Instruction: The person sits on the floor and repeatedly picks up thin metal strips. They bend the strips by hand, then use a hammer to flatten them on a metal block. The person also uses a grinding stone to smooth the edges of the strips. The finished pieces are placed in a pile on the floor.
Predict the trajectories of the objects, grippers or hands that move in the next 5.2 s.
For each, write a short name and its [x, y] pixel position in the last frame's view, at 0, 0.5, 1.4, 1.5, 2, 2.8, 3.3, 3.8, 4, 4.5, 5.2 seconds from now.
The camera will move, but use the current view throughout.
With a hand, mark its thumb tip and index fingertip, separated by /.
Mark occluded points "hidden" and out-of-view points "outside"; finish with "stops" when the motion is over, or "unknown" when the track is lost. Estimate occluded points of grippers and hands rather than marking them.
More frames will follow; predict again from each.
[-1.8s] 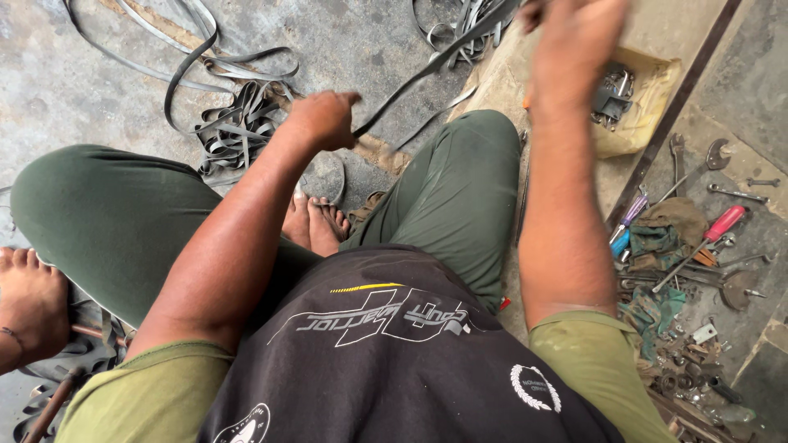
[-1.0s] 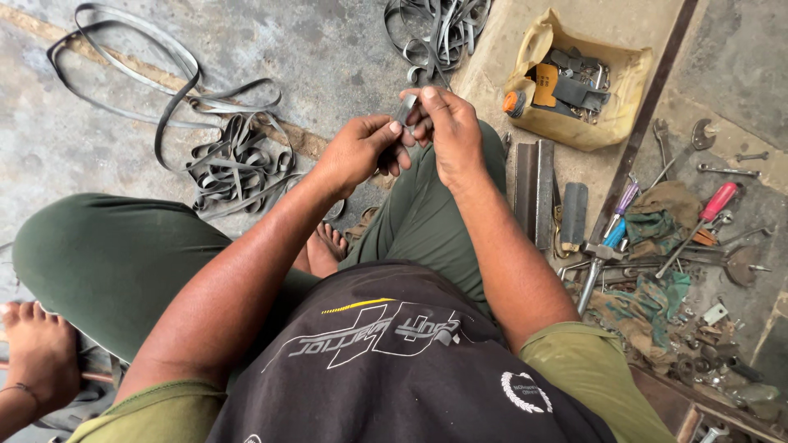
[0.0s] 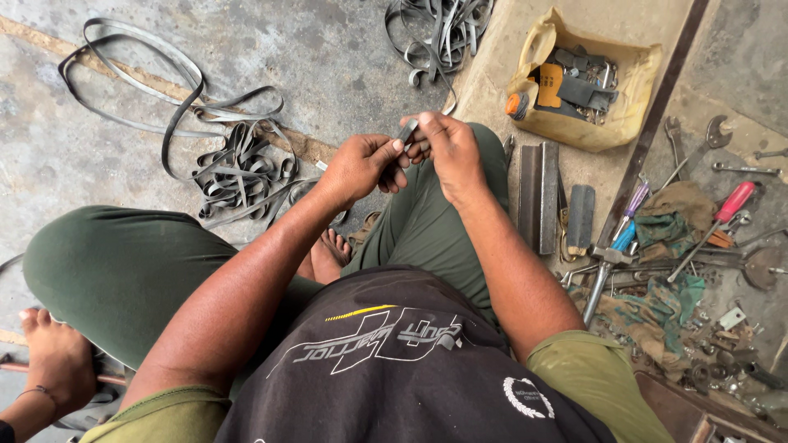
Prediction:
long grey rubber strip: [409, 133] [423, 137] [405, 156] [405, 156] [358, 119] [353, 138] [350, 148] [366, 150] [365, 144] [376, 144] [382, 167]
grey sanding block with wooden core: [580, 218] [580, 218] [580, 218] [580, 218] [580, 218] [580, 218] [585, 189] [477, 134] [432, 143] [419, 159] [402, 181]
left hand: [400, 142]/[404, 165] [421, 132]/[429, 146] [401, 159]/[400, 170] [401, 158]/[399, 171] [363, 123]/[361, 128] [351, 146]/[358, 150] [346, 160]/[353, 126] [363, 157]/[372, 137] [362, 152]/[371, 140] [374, 153]/[378, 143] [384, 167]/[385, 159]
right hand: [423, 120]/[407, 125] [428, 122]/[431, 125] [408, 146]/[411, 154] [411, 139]/[413, 144] outside [537, 193]/[549, 190] [565, 185]/[578, 177] [490, 128]/[457, 125] [430, 145]/[421, 128] [407, 161]/[451, 100] [397, 159]/[434, 114]

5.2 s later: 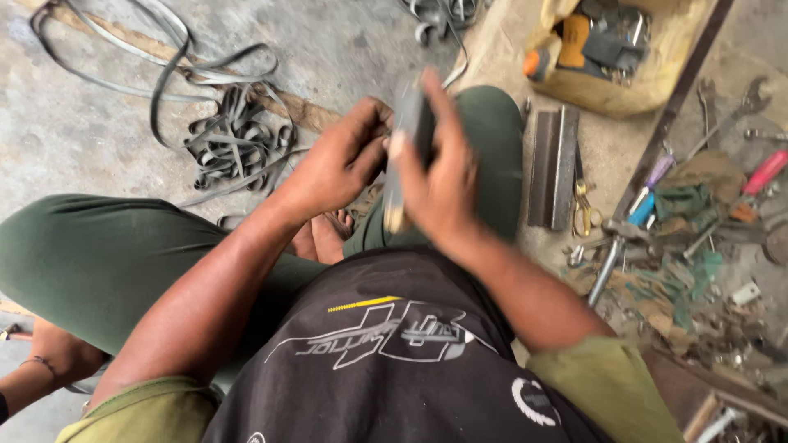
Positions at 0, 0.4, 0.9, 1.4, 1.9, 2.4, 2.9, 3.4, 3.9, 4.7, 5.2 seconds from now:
long grey rubber strip: [385, 135] [378, 138] [389, 140] [397, 144] [405, 152] [413, 152] [414, 149] [417, 149] [410, 139] [413, 151] [415, 151]
grey sanding block with wooden core: [408, 155] [400, 183] [409, 164] [423, 138] [438, 117] [451, 99] [464, 86] [473, 84] [467, 102] [461, 96] [472, 86]
left hand: [387, 136]/[389, 127] [388, 139]/[394, 131] [394, 148]/[399, 139] [397, 151]/[400, 143] [406, 153]/[409, 143] [407, 160]/[415, 148] [406, 163]/[419, 148] [404, 162]/[415, 143] [400, 154]/[408, 138] [408, 163]/[412, 154] [405, 163]/[414, 151]
right hand: [402, 128]/[445, 75] [404, 157]/[439, 101] [417, 149]/[450, 104] [420, 123]/[453, 72] [427, 86]/[470, 29] [448, 85]/[487, 44] [463, 76]/[508, 36] [471, 71]/[518, 29] [464, 86]/[511, 43] [459, 74]/[502, 26] [469, 62]/[519, 17]

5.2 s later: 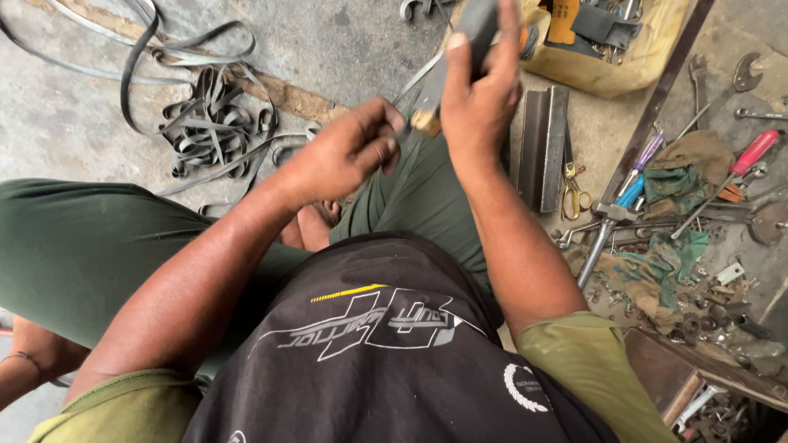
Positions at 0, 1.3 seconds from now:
grey sanding block with wooden core: [453, 62] [434, 87]
right hand: [451, 37]/outside [442, 63]/[484, 21]

